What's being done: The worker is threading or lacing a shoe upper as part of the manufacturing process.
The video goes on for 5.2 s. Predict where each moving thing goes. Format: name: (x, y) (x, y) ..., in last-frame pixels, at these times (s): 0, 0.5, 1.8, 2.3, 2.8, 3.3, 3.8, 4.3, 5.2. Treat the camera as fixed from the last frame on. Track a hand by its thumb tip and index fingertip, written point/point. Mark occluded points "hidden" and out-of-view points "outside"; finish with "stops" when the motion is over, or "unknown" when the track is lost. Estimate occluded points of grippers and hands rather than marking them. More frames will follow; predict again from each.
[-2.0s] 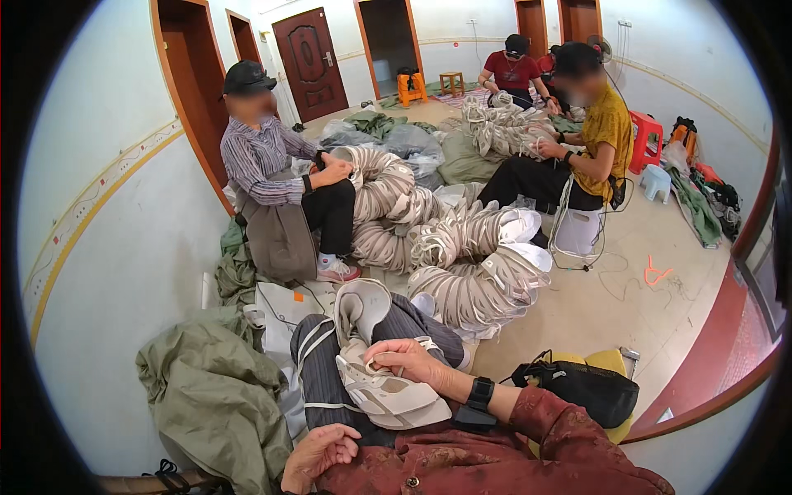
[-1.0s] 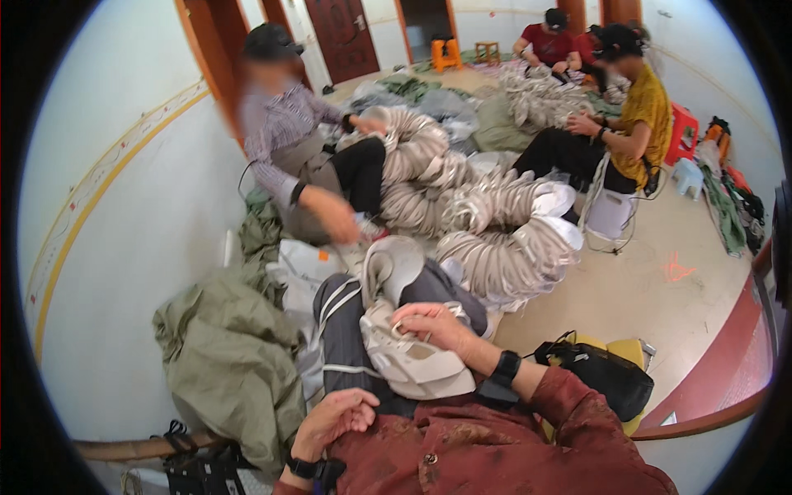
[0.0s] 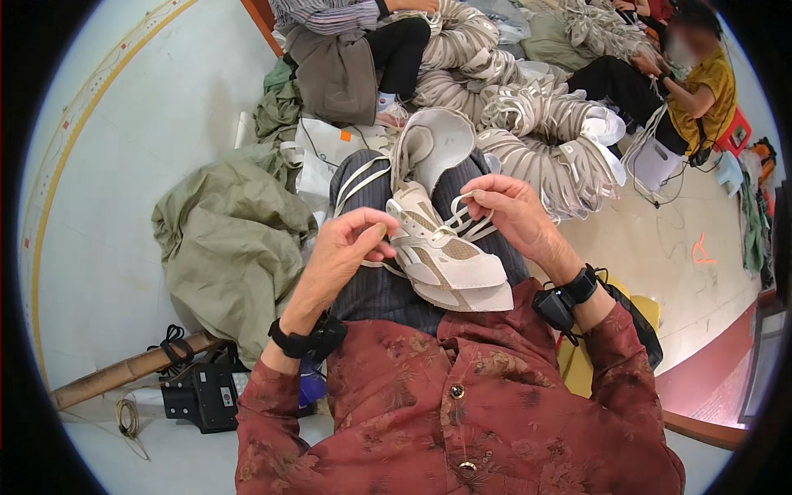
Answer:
white and beige shoe upper: (441, 254) (447, 253) (450, 251) (450, 251) (458, 267) (439, 246) (439, 246) (439, 246) (442, 216)
white and beige shoe upper: (460, 297) (460, 297) (460, 297) (460, 297) (460, 297) (460, 297) (460, 297) (460, 297) (472, 256)
white shoelace: (460, 218) (463, 212) (444, 227) (453, 222) (486, 196) (376, 115) (336, 174) (378, 202) hidden
left hand: (382, 224)/(396, 227) (424, 225)/(431, 219) (425, 230)/(429, 221) (433, 231)/(438, 214) (471, 250)/(478, 239) (322, 78)/(341, 76) (236, 115)/(246, 108) (386, 278)/(398, 268) (435, 243)/(435, 196)
right hand: (479, 192)/(466, 188) (489, 186)/(474, 183) (456, 233)/(447, 228) (465, 221)/(457, 222) (510, 161)/(487, 157) (532, 93)/(507, 88) (516, 165)/(507, 142) (493, 256)/(473, 236) (478, 212)/(472, 188)

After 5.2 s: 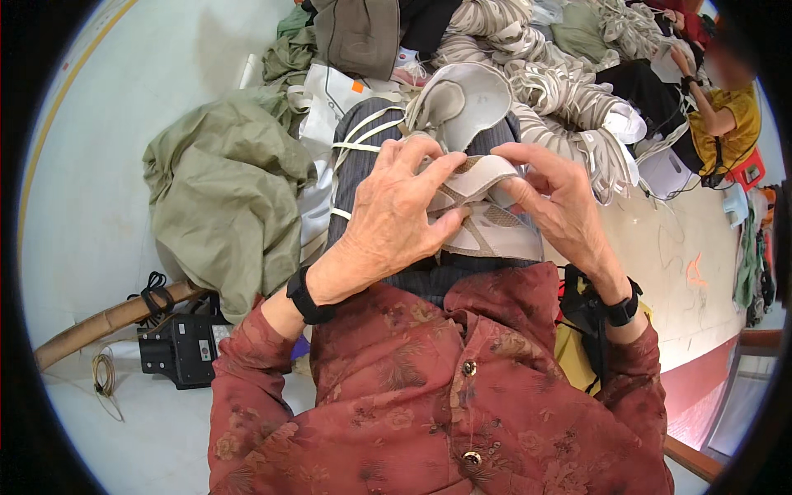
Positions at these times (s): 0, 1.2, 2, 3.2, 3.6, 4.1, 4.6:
white and beige shoe upper: (465, 181) (418, 106) (445, 99) stops
white and beige shoe upper: (490, 230) (449, 212) (430, 239) (422, 243) (413, 212) (426, 213) (414, 240)
left hand: (450, 209)/(458, 159) (422, 61)/(399, 65) (445, 127)/(431, 129) (437, 201)/(433, 212) (421, 168)/(419, 172) (429, 152)/(435, 160) (423, 174)/(435, 159)
right hand: (503, 184)/(500, 157) (510, 270)/(497, 224) (471, 301)/(467, 270) (443, 255)/(456, 239) (423, 233)/(431, 213) (437, 237)/(442, 210) (429, 243)/(434, 231)

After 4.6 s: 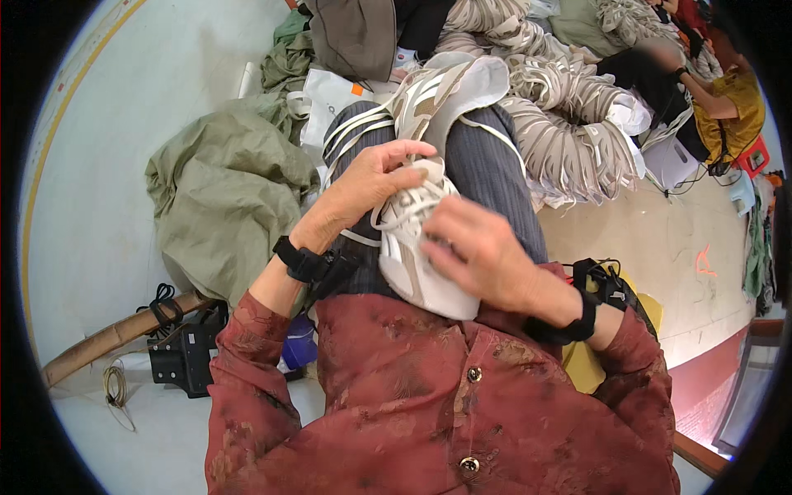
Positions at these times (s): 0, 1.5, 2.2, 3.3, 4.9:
white and beige shoe upper: (418, 243) (441, 250) (437, 254) (432, 246) (427, 249)
white shoelace: (406, 210) (430, 202) (406, 205) (387, 248) (374, 248)
left hand: (424, 175)/(436, 158) (394, 191)/(412, 185) (397, 185)/(404, 179) (375, 204)/(369, 227) (380, 206)/(369, 226)
right hand: (432, 246)/(437, 234) (468, 109)/(450, 105) (419, 206)/(414, 196) (441, 256)/(435, 239) (423, 248)/(410, 212)

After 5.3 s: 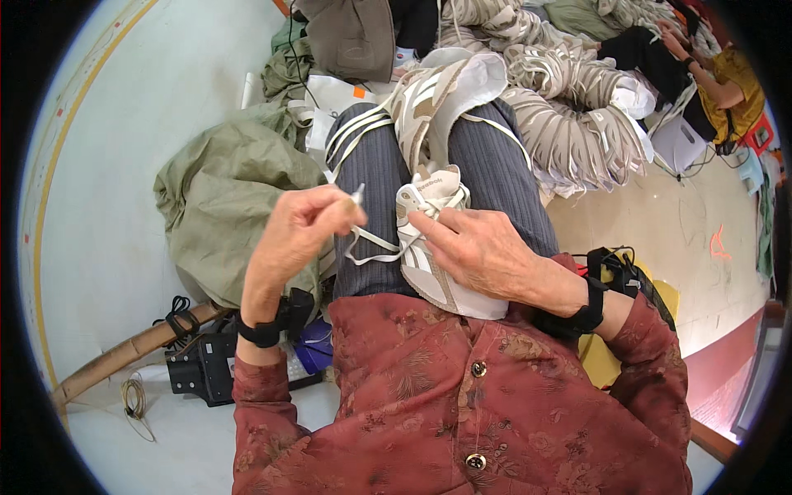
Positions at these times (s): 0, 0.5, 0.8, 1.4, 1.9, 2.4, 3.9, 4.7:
white and beige shoe upper: (438, 247) (444, 251) (445, 248) (447, 252) (458, 249) (460, 247) (450, 252) (446, 243)
white shoelace: (374, 240) (433, 217) (432, 211) (428, 210) (483, 195) (492, 195) (411, 217) (410, 209)
left hand: (346, 198)/(350, 215) (445, 185)/(439, 175) (424, 190)/(418, 183) (417, 194)/(423, 173) (421, 193)/(419, 190) (425, 191)/(420, 190) (405, 185)/(411, 185) (404, 183)/(413, 183)
right hand: (437, 248)/(423, 217) (459, 233)/(451, 215) (467, 199)/(463, 185) (450, 185)/(440, 181) (512, 161)/(507, 155) (542, 164)/(535, 156) (429, 207)/(426, 202) (428, 207)/(435, 204)

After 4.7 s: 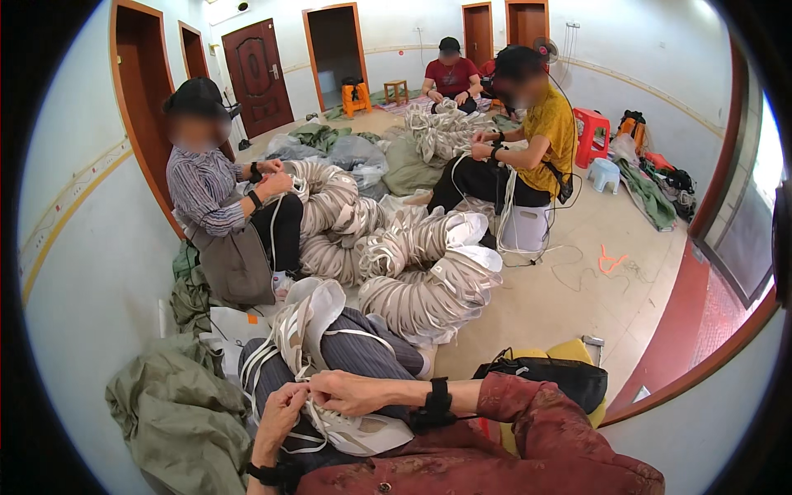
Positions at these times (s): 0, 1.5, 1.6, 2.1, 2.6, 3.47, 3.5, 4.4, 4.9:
white and beige shoe upper: (351, 423) (354, 417) (350, 416) (350, 416) (354, 416) (358, 418) (356, 417) (365, 417) (369, 413)
white shoelace: (314, 408) (309, 440) (313, 445) (304, 447) (342, 445) (338, 417) (336, 415) (342, 409) (354, 387)
left hand: (303, 391)/(311, 389) (297, 390)/(300, 376) (295, 399)/(298, 382) (306, 432)/(308, 443) (313, 467)/(314, 471) (319, 401)/(329, 393) (318, 399)/(328, 392) (335, 399)/(335, 387) (344, 392)/(343, 386)
right hand: (325, 404)/(328, 400) outside outside outside/(337, 489) (338, 381)/(332, 381) (345, 388)/(336, 390) (342, 385)/(331, 386) (348, 401)/(352, 394) (368, 370)/(376, 367)

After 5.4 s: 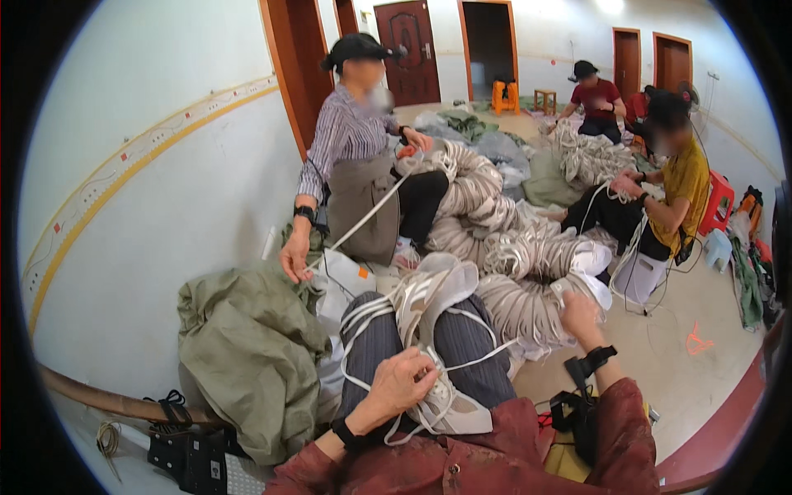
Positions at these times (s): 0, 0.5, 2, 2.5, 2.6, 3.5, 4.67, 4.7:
white shoelace: (465, 364) (443, 370) (408, 399) (419, 404) (420, 403) (419, 380) (410, 378) (406, 373)
left hand: (435, 372)/(429, 370) (413, 368)/(415, 368) (383, 378)/(395, 378) (399, 377)/(410, 377) (401, 376)/(412, 376) (401, 374)/(414, 373) (380, 391)/(379, 403) (372, 399)/(372, 410)
right hand: (561, 307)/(564, 303) (481, 355)/(486, 357) (417, 385)/(413, 381) (428, 393)/(432, 380) (430, 394)/(436, 381) (458, 391)/(472, 387) (447, 345)/(448, 355) (449, 347)/(449, 356)

